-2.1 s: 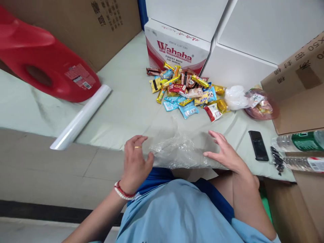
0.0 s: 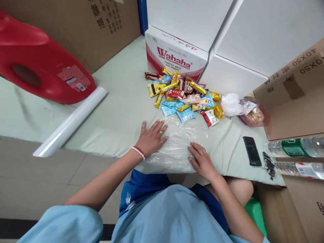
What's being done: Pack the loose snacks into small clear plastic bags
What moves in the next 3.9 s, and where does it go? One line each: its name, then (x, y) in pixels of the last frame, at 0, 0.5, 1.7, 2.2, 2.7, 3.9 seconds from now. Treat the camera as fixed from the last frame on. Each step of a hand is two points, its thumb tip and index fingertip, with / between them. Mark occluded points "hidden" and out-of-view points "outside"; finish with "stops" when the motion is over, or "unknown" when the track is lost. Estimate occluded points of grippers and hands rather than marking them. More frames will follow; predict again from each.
clear plastic wrap sheet: (180, 144) (161, 149) (161, 149) (161, 149) (161, 149) (181, 154)
pale pink snack packet: (193, 99) (188, 99) (172, 144) (172, 144) hidden hidden
yellow snack packet: (199, 106) (199, 106) (192, 118) (179, 139) (179, 141) (182, 140)
left hand: (168, 137)/(170, 126) (167, 138)/(168, 127) (167, 138)/(168, 127) (167, 138)/(168, 127) (167, 138)/(168, 127) (159, 173)/(166, 152)
right hand: (190, 158)/(186, 149) (197, 104)/(193, 98) (194, 123)/(191, 115) (181, 146)/(178, 136) (181, 147)/(176, 137) (195, 168)/(192, 158)

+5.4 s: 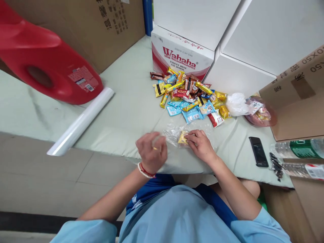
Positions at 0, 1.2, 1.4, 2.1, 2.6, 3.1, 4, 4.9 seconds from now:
clear plastic wrap sheet: (181, 137) (191, 137) (191, 137) (188, 141) (189, 141) (186, 143) (188, 143) (194, 143)
yellow snack packet: (184, 138) (191, 140) (191, 140) (186, 141) (184, 143) (183, 143) (184, 143) (190, 142)
left hand: (166, 143)/(168, 138) (183, 145)/(189, 140) (183, 146)/(190, 140) (183, 147)/(190, 142) (178, 134)/(181, 120) (167, 142)/(174, 144) (179, 141)/(177, 143) (189, 149)/(191, 145)
right hand: (188, 140)/(182, 137) (184, 125)/(184, 122) (189, 128)/(187, 124) (189, 136)/(184, 135) (189, 144)/(181, 141) (189, 144)/(184, 141) (187, 148)/(181, 144) (205, 137)/(203, 137)

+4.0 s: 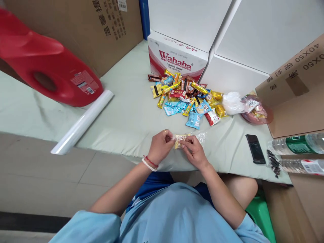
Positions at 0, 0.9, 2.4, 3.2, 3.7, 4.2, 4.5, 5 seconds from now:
clear plastic wrap sheet: (184, 140) (190, 141) (198, 152) (280, 113) (274, 114) (268, 115) (265, 116) (265, 116)
pale pink snack packet: hidden hidden (199, 152) (280, 113) hidden hidden hidden hidden
yellow snack packet: (181, 141) (187, 141) hidden hidden hidden hidden hidden hidden
left hand: (175, 139)/(174, 141) (185, 147)/(187, 143) (199, 171)/(210, 171) (163, 142)/(168, 134) (162, 145)/(169, 134) (163, 143)/(166, 142) stops
right hand: (183, 146)/(177, 142) (201, 135)/(200, 135) (206, 155)/(203, 151) (281, 114)/(286, 111) unknown

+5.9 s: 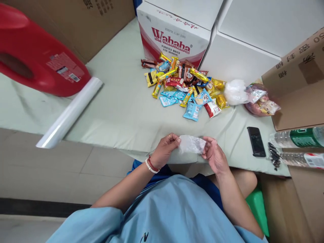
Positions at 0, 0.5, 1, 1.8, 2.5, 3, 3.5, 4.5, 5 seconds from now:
clear plastic wrap sheet: (192, 144) (184, 145) (186, 149) (187, 157) (184, 149) (182, 140) (185, 139) (176, 138) (173, 138)
left hand: (182, 139)/(178, 143) (182, 139)/(176, 145) (178, 142)/(175, 138) (178, 141)/(180, 138) (179, 139)/(175, 136) (172, 135)/(173, 128) (173, 135)/(171, 132) (149, 120)/(162, 132) (155, 124)/(157, 126)
right hand: (209, 141)/(204, 140) (185, 152)/(187, 147) (194, 141)/(195, 145) (204, 141)/(202, 144) (194, 139)/(192, 140) (192, 134)/(191, 128) (200, 137)/(199, 137) (198, 142)/(198, 144) (191, 135)/(193, 137)

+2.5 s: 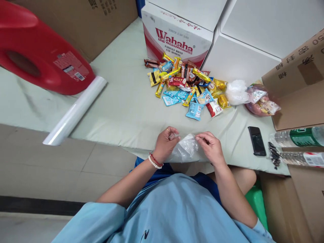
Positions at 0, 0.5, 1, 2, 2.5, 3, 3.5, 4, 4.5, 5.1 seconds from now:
clear plastic wrap sheet: (187, 147) (186, 138) (188, 137) (179, 137) (177, 136) (182, 135) (177, 136) (180, 131) (173, 137) (170, 139)
left hand: (182, 138)/(178, 135) (176, 133)/(177, 126) (176, 133)/(174, 131) (153, 119)/(166, 130) (159, 123)/(161, 125) (164, 120)/(163, 125) (163, 124)/(163, 129) (151, 123)/(152, 128) (155, 127)/(154, 130) (144, 123)/(138, 123)
right hand: (196, 138)/(195, 139) (195, 132)/(194, 127) (203, 135)/(201, 135) (201, 141)/(200, 142) (194, 134)/(196, 136) (202, 146)/(203, 149) (190, 139)/(191, 135) (208, 127)/(209, 130) (186, 142)/(182, 143) (173, 155)/(163, 152)

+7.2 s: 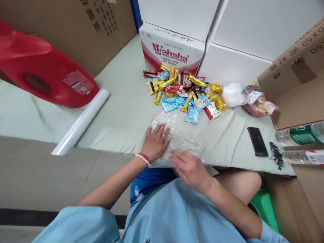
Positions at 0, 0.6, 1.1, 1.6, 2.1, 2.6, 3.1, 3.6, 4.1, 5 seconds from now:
brown snack packets with black stripe: (184, 80) (184, 80) (186, 83) (191, 80) (184, 115) (174, 131) (173, 128) (180, 127) (173, 135) (167, 139)
left hand: (169, 138)/(170, 127) (161, 138)/(161, 125) (161, 138)/(160, 126) (158, 137)/(159, 126) (159, 137)/(159, 126) (160, 139)/(160, 126) (161, 138)/(160, 126) (161, 138)/(159, 126) (164, 142)/(159, 125) (167, 147)/(159, 126)
right hand: (174, 166)/(165, 159) (197, 112)/(195, 111) (189, 82)/(179, 74) (195, 83)/(192, 76) (185, 110)/(182, 106) (174, 139)/(177, 127) (182, 129)/(174, 122) (181, 132)/(179, 123) (175, 139)/(173, 132) (169, 146)/(167, 131)

